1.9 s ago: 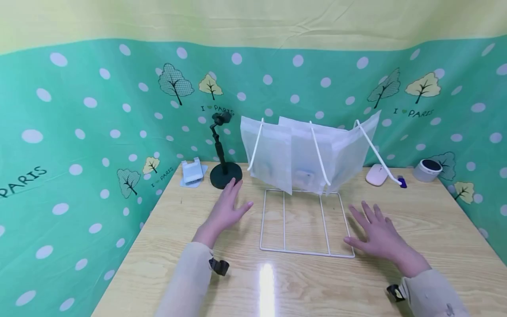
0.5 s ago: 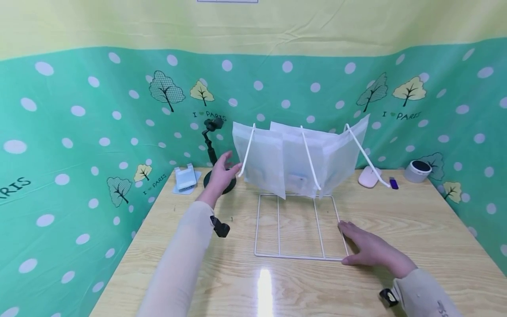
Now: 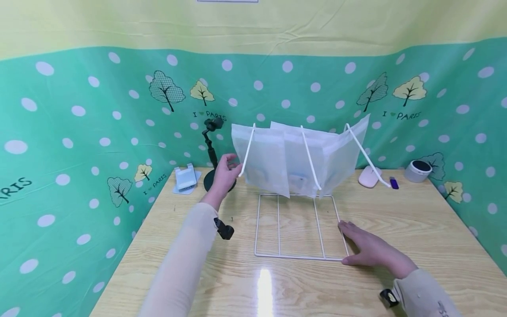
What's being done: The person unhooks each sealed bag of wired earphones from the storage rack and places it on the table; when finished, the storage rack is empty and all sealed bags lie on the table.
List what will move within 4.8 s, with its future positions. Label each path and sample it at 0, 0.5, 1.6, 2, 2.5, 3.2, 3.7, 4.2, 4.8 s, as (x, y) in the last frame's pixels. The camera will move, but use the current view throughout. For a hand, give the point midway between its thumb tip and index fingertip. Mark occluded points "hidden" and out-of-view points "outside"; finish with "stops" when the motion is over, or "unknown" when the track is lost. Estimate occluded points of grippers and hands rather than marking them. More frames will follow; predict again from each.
white sealed earphone bag: (262, 160) (264, 160) (260, 170) (257, 174) (254, 188) (245, 210) (200, 208) (209, 222) (223, 231)
left hand: (236, 160) (238, 170) (234, 174) (231, 180) (224, 194) (210, 219) (172, 222) (182, 225) (199, 224)

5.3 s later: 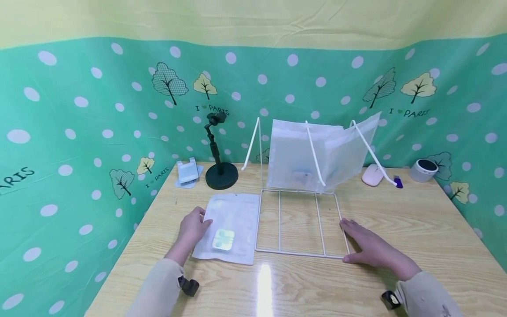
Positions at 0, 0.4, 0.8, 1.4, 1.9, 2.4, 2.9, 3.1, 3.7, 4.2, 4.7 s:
white sealed earphone bag: (229, 228) (219, 222) stops
white sealed earphone bag: (299, 158) (299, 158) (299, 158) (299, 158) (299, 158) (301, 163) (301, 163) (301, 163) (300, 166) (299, 173) (304, 178)
left hand: (203, 219) (206, 210) (237, 197) (262, 177) (267, 171) (274, 173) (279, 176) (279, 176) (276, 174) (276, 180) (275, 188)

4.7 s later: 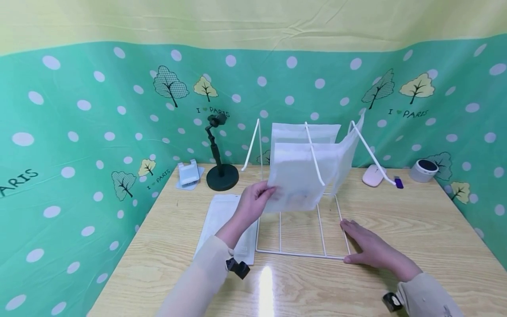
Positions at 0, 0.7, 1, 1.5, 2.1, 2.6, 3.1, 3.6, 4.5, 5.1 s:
white sealed earphone bag: (303, 177) (306, 189) (307, 198) (309, 207) (306, 215) (232, 192) (167, 186) (155, 212) (176, 227) (178, 227)
left hand: (275, 188) (274, 204) (272, 212) (267, 218) (254, 219) (200, 205) (146, 207) (129, 224) (148, 225) (149, 226)

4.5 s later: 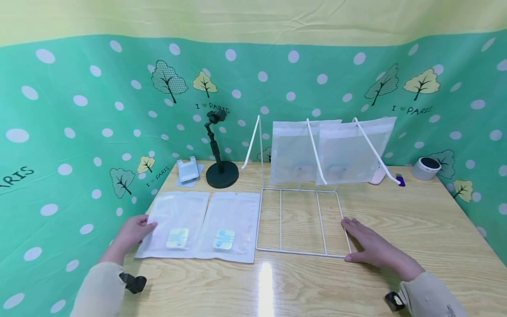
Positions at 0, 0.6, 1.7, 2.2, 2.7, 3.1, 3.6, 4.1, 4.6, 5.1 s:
left hand: (148, 223) (148, 224) (257, 233) (265, 240) stops

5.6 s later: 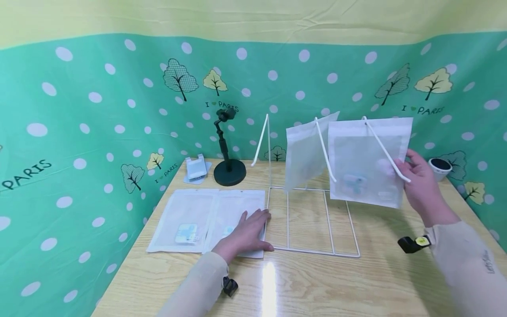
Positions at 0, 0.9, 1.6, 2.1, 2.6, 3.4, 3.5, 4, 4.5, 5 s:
white sealed earphone bag: (368, 163) (392, 195) (418, 204) (447, 214) (462, 207) (404, 233) (402, 235) (395, 236) (392, 230) (392, 230)
right hand: (396, 155) (428, 186) unknown

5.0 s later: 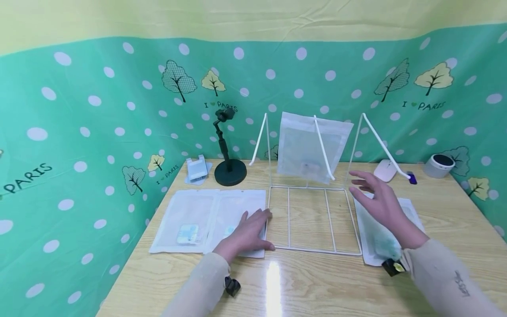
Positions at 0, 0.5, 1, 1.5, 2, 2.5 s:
white sealed earphone bag: (312, 148) (312, 148) (313, 150) (310, 153) (318, 165) (325, 186)
right hand: (349, 181) (336, 163) (337, 147) (333, 150) (344, 160) (359, 180)

